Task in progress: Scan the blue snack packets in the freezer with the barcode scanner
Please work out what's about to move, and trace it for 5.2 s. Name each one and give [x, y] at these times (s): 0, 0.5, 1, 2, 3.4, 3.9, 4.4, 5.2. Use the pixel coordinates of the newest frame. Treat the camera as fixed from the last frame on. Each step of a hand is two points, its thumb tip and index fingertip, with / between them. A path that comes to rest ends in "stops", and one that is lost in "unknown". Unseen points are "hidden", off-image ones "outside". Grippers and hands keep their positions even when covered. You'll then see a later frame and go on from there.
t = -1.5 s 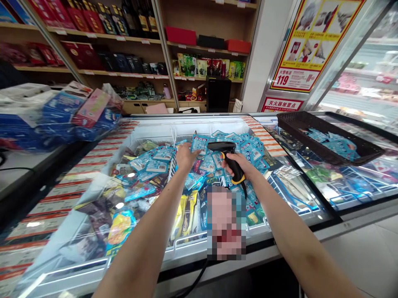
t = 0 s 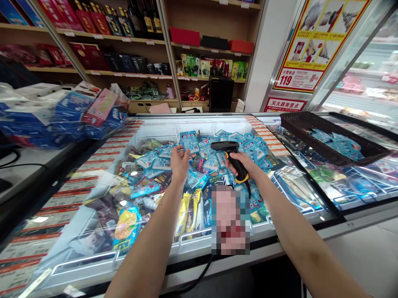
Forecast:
blue snack packet: [189, 142] [185, 140] [165, 154] [163, 157] [163, 157] [163, 157] [163, 157] hidden
blue snack packet: hidden hidden hidden [205, 158] [186, 145] [186, 145] [186, 145] [172, 152]
left hand: [189, 149]/[185, 147] [183, 148]/[179, 145] [158, 156]/[154, 150] [209, 158]/[204, 161] [186, 152]/[181, 148] unknown

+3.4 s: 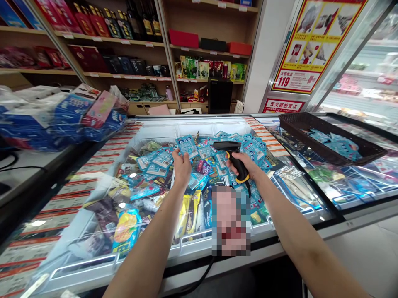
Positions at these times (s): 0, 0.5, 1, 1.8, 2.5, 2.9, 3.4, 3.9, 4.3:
blue snack packet: [187, 147] [187, 146] [186, 146] [172, 153] [169, 155] [169, 155] [169, 155] [169, 155] hidden
blue snack packet: hidden hidden hidden hidden hidden [205, 149] [205, 150] [193, 155] [184, 150]

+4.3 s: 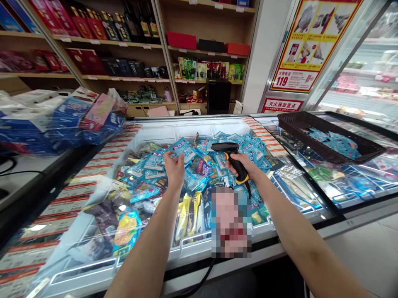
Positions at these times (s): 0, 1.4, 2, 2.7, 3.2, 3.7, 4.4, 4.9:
black and yellow barcode scanner: [232, 157] [232, 157] [235, 153] [240, 149] [240, 149] [240, 151] [237, 153] [236, 154]
blue snack packet: [183, 151] hidden [170, 154] [174, 155] [174, 155] [174, 155] hidden hidden
blue snack packet: hidden hidden hidden [209, 145] [208, 144] [189, 144] stops
right hand: [231, 155]/[226, 159] [231, 156]/[225, 160] [232, 150]/[228, 153] [238, 146]/[234, 149] [238, 145]/[234, 148] [238, 148]/[232, 150] [236, 150]/[231, 153] [235, 152]/[230, 155]

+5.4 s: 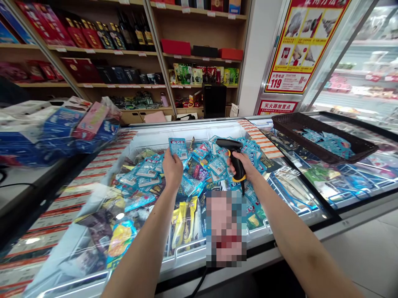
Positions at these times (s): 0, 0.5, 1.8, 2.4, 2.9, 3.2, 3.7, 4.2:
blue snack packet: [178, 148] [164, 163] [162, 165] stops
blue snack packet: hidden hidden [204, 161] [191, 158] [185, 157] [184, 156] stops
left hand: [176, 155]/[174, 148] [179, 168]/[178, 158] [217, 165]/[213, 162] [194, 164]/[188, 158] [189, 162]/[183, 159] [187, 161]/[181, 158] [188, 161]/[181, 158] [179, 160]/[178, 156]

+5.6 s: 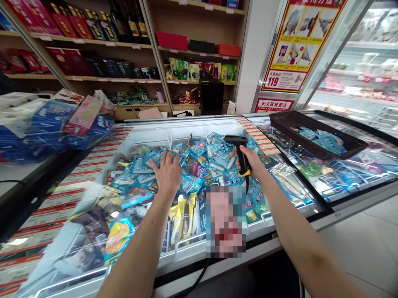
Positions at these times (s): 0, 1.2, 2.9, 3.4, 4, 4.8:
black and yellow barcode scanner: [240, 150] [240, 152] [231, 160] [233, 159] stops
blue snack packet: hidden [201, 153] [188, 152] [177, 151] [163, 158] [164, 158]
left hand: [180, 164]/[181, 154] [200, 154]/[191, 150] [186, 153]/[177, 147] [177, 153]/[166, 143] [178, 162]/[182, 158] [205, 161]/[198, 151]
right hand: [240, 146]/[235, 149] [239, 149]/[235, 153] [231, 168]/[227, 167] [233, 163]/[229, 163] stops

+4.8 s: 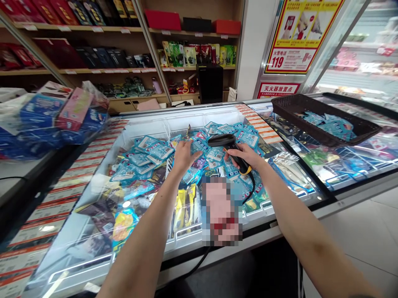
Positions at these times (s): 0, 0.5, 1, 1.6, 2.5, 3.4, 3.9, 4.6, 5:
blue snack packet: [197, 147] [181, 143] [178, 143] [179, 143] [156, 147] [159, 152] stops
blue snack packet: hidden hidden hidden hidden hidden [206, 151] [199, 148] [179, 140] [179, 140]
left hand: [201, 152]/[194, 142] [183, 144]/[174, 138] [187, 146]/[176, 136] [187, 146]/[174, 136] [168, 152]/[158, 138] [213, 151]/[208, 149] [198, 150]/[194, 148] [183, 147]/[176, 145] [184, 147]/[177, 144]

